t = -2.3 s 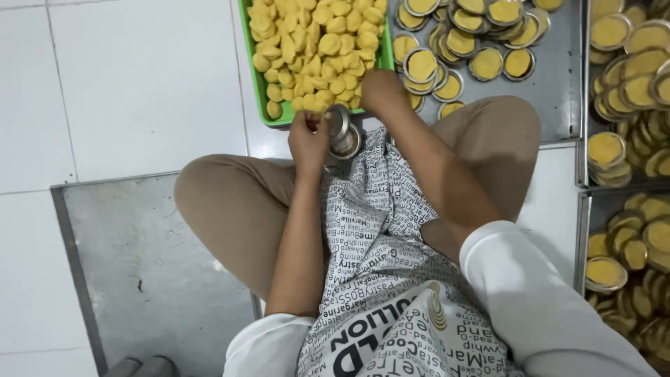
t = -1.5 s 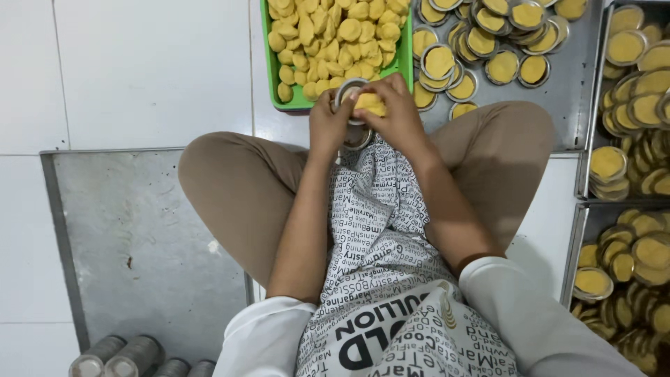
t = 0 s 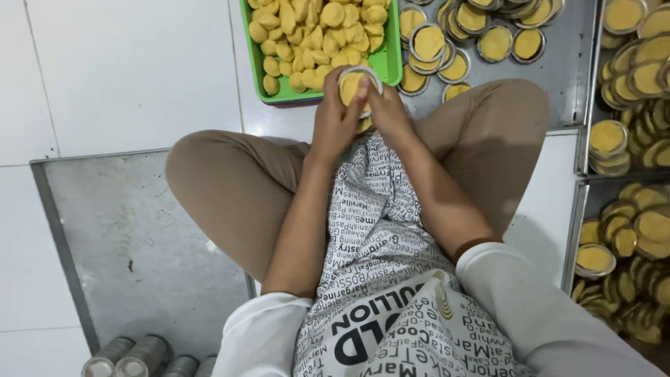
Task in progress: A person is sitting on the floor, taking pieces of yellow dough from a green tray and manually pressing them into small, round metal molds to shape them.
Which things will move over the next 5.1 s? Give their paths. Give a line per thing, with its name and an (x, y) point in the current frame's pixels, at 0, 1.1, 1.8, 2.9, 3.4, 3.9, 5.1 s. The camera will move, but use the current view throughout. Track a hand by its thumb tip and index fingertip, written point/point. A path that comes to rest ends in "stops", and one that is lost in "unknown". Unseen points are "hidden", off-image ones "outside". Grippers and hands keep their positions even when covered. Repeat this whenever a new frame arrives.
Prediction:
round metal mold: (359, 89) outside outside outside hidden hidden hidden
round metal mold: hidden (340, 110) (330, 82) (360, 112) outside stops
round metal mold: hidden hidden (346, 120) hidden (344, 120) (340, 98) (365, 119)
yellow dough piece: (354, 88) outside outside outside hidden hidden hidden
yellow dough piece: hidden (381, 65) (342, 85) (362, 113) outside stops
yellow dough piece: hidden hidden hidden hidden hidden (380, 79) (365, 119)
left hand: (364, 88)/(352, 70) (331, 102)/(322, 102) (335, 81)/(320, 81) (355, 96)/(360, 85) (328, 110)/(327, 106) (327, 95)/(322, 103) (357, 93)/(363, 95)
right hand: (363, 76)/(349, 85) (400, 51)/(393, 49) (366, 92)/(363, 79) (363, 90)/(364, 99) (444, 28)/(436, 26) (393, 53)/(376, 66) (363, 100)/(365, 105)

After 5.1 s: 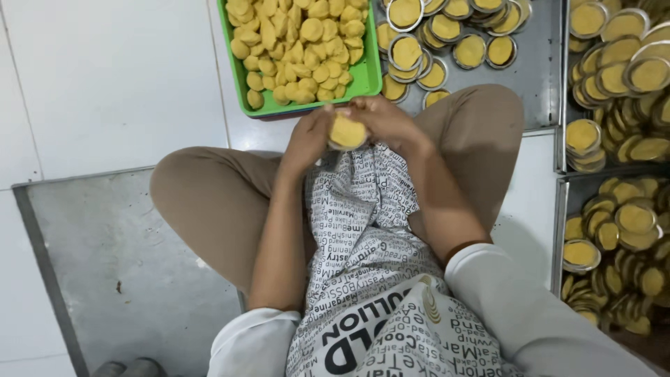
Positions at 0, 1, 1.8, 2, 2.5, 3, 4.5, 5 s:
round metal mold: (348, 131) (426, 4) (426, 4) (426, 4) (426, 4) hidden hidden hidden
round metal mold: hidden (321, 115) (315, 92) (325, 94) (336, 99) (430, 9) outside outside
round metal mold: hidden (332, 132) (332, 132) (332, 132) (332, 132) (332, 132) (338, 110) (376, 59)
yellow dough piece: (348, 131) (426, 4) (426, 4) (426, 4) (426, 4) hidden hidden hidden
yellow dough piece: hidden (344, 74) (321, 92) (328, 94) (336, 99) (430, 9) (420, 0) (420, 0)
yellow dough piece: hidden hidden hidden (359, 83) (359, 83) (359, 83) (340, 111) (376, 59)
left hand: (339, 106)/(345, 108) (310, 111)/(301, 120) (319, 93)/(312, 86) (326, 88)/(312, 76) (345, 100)/(325, 76) (319, 116)/(323, 108) (324, 94)/(332, 83) (323, 94)/(336, 97)
right hand: (345, 113)/(347, 117) (338, 82)/(346, 71) (332, 80)/(352, 69) (328, 85)/(327, 91) (354, 74)/(335, 92) (424, 25)/(422, 29) (338, 90)/(331, 91) (392, 50)/(385, 63)

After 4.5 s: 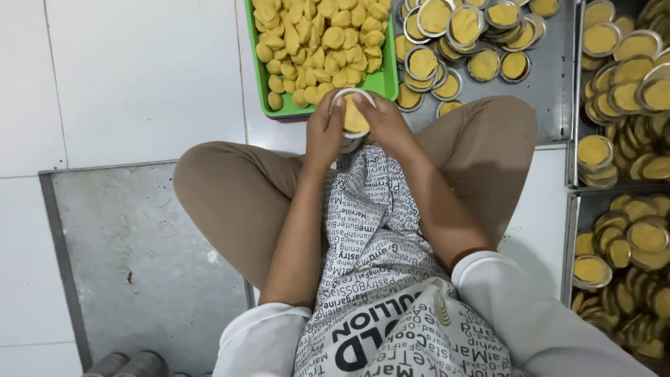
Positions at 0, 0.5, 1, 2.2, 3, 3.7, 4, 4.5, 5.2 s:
round metal mold: (353, 112) (391, 67) (469, 11) (469, 11) (469, 11) hidden hidden hidden hidden
round metal mold: hidden (347, 136) (343, 135) (332, 98) (350, 110) (447, 10) outside hidden hidden
yellow dough piece: (355, 113) (391, 66) (469, 11) (469, 11) (469, 11) hidden hidden hidden hidden
yellow dough piece: hidden hidden (369, 45) (331, 96) (353, 110) (446, 10) outside hidden hidden
yellow dough piece: hidden hidden hidden (368, 94) (369, 135) (450, 41) (416, 60) (356, 107) (366, 102)
left hand: (340, 97)/(347, 87) (338, 98)/(350, 102) (328, 128)/(333, 112) (325, 94)/(321, 91) (346, 101)/(341, 90) (337, 127)/(335, 115) (331, 122)/(324, 120) (336, 117)/(334, 111) (330, 120)/(324, 119)
right hand: (354, 94)/(346, 95) (406, 60)/(399, 71) (369, 62)/(370, 28) (371, 90)/(377, 75) (368, 97)/(349, 102) (451, 12)/(443, 22) (402, 72)/(419, 58) (351, 119)/(352, 96) (362, 103)/(369, 92)

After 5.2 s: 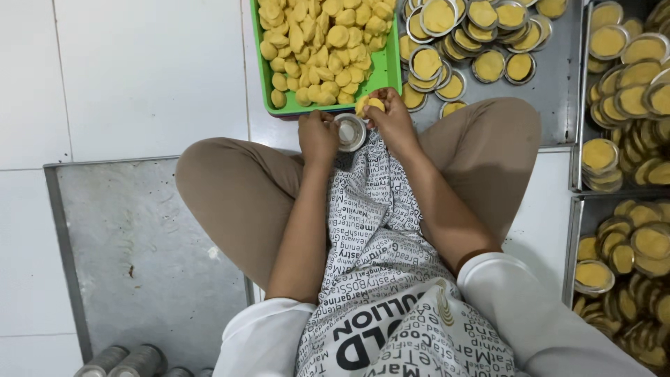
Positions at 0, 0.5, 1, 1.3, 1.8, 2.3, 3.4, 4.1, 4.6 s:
round metal mold: (349, 132) (344, 110) (360, 115) (364, 122) (466, 13) (463, 12) (463, 12) hidden hidden
round metal mold: hidden (350, 139) (348, 137) (346, 136) (344, 134) (348, 105) (389, 83) (466, 21) (466, 21)
yellow dough piece: (370, 106) (346, 112) (362, 115) (366, 121) (467, 13) (463, 12) (463, 12) hidden hidden
yellow dough piece: hidden hidden hidden hidden (439, 60) (352, 106) (390, 82) (466, 21) (466, 21)
yellow dough piece: hidden hidden hidden hidden hidden hidden hidden (362, 61) (362, 76)
left hand: (333, 123)/(328, 122) (341, 104)/(333, 105) (352, 99)/(357, 89) (363, 112)/(354, 98) (328, 121)/(332, 115) (347, 105)/(331, 107) (349, 105)/(351, 98) (326, 130)/(326, 126) (331, 129)/(327, 125)
right hand: (366, 107)/(373, 96) (354, 107)/(368, 98) (355, 110)/(357, 114) (371, 110)/(363, 123) (447, 29)/(444, 35) (346, 119)/(354, 91) (395, 76)/(397, 96) (351, 70)/(365, 54) (353, 76)/(363, 73)

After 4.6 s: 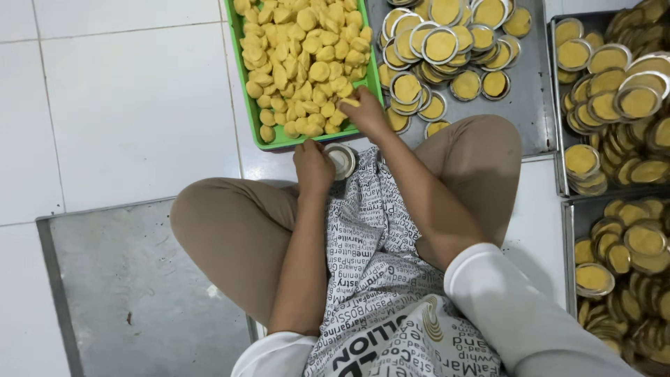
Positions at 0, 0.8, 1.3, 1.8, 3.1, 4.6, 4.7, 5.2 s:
round metal mold: (339, 161) (331, 136) (344, 137) (349, 151) (448, 28) stops
round metal mold: hidden hidden hidden hidden (341, 155) (354, 139) stops
yellow dough piece: (349, 103) (342, 141) (344, 136) (351, 151) (448, 28) stops
left hand: (323, 154)/(319, 150) (334, 136)/(322, 136) (349, 133)/(339, 124) (349, 137)/(338, 127) (324, 144)/(322, 142) (349, 128)/(345, 119) (354, 129)/(345, 117) (345, 131)/(345, 119)
right hand: (340, 103)/(349, 99) (338, 145)/(338, 131) (349, 130)/(339, 144) (351, 128)/(339, 148) (351, 130)/(359, 123) (349, 132)/(348, 140) (354, 133)/(349, 136) (365, 125)/(348, 138)

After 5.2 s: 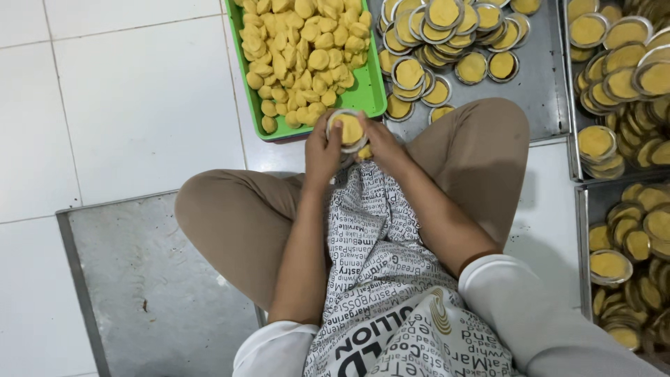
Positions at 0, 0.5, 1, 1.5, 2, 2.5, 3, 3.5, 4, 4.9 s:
round metal mold: (348, 130) (343, 128) (348, 127) (349, 130) (444, 19) (443, 27) stops
round metal mold: hidden hidden (341, 157) (334, 144) (326, 131) (338, 125) (346, 129) (352, 138) (463, 15) outside
round metal mold: hidden hidden hidden hidden (343, 155) (343, 155) (340, 154) (338, 152) (337, 151) (325, 123)
yellow dough piece: (349, 130) (343, 128) (347, 127) (349, 130) (444, 19) (443, 27) stops
yellow dough piece: (364, 153) (353, 151) (382, 117) (409, 86) (433, 58) (345, 128) (352, 131) (356, 138) (464, 15) outside
left hand: (341, 121)/(341, 109) (331, 121)/(323, 114) (334, 119)/(328, 118) (347, 122)/(340, 121) (325, 124)/(308, 115) (332, 108)/(326, 104) (348, 120)/(336, 113) (352, 129)/(349, 115) (320, 144)/(323, 137) (315, 121)/(311, 127)
right hand: (362, 115)/(346, 129) (350, 120)/(340, 116) (354, 117)/(347, 121) (347, 127)/(351, 124) (433, 41)/(438, 42) (338, 134)/(342, 121) (350, 114)/(344, 117) (353, 117)/(345, 134) (432, 34)/(431, 40) (336, 88)/(349, 77)

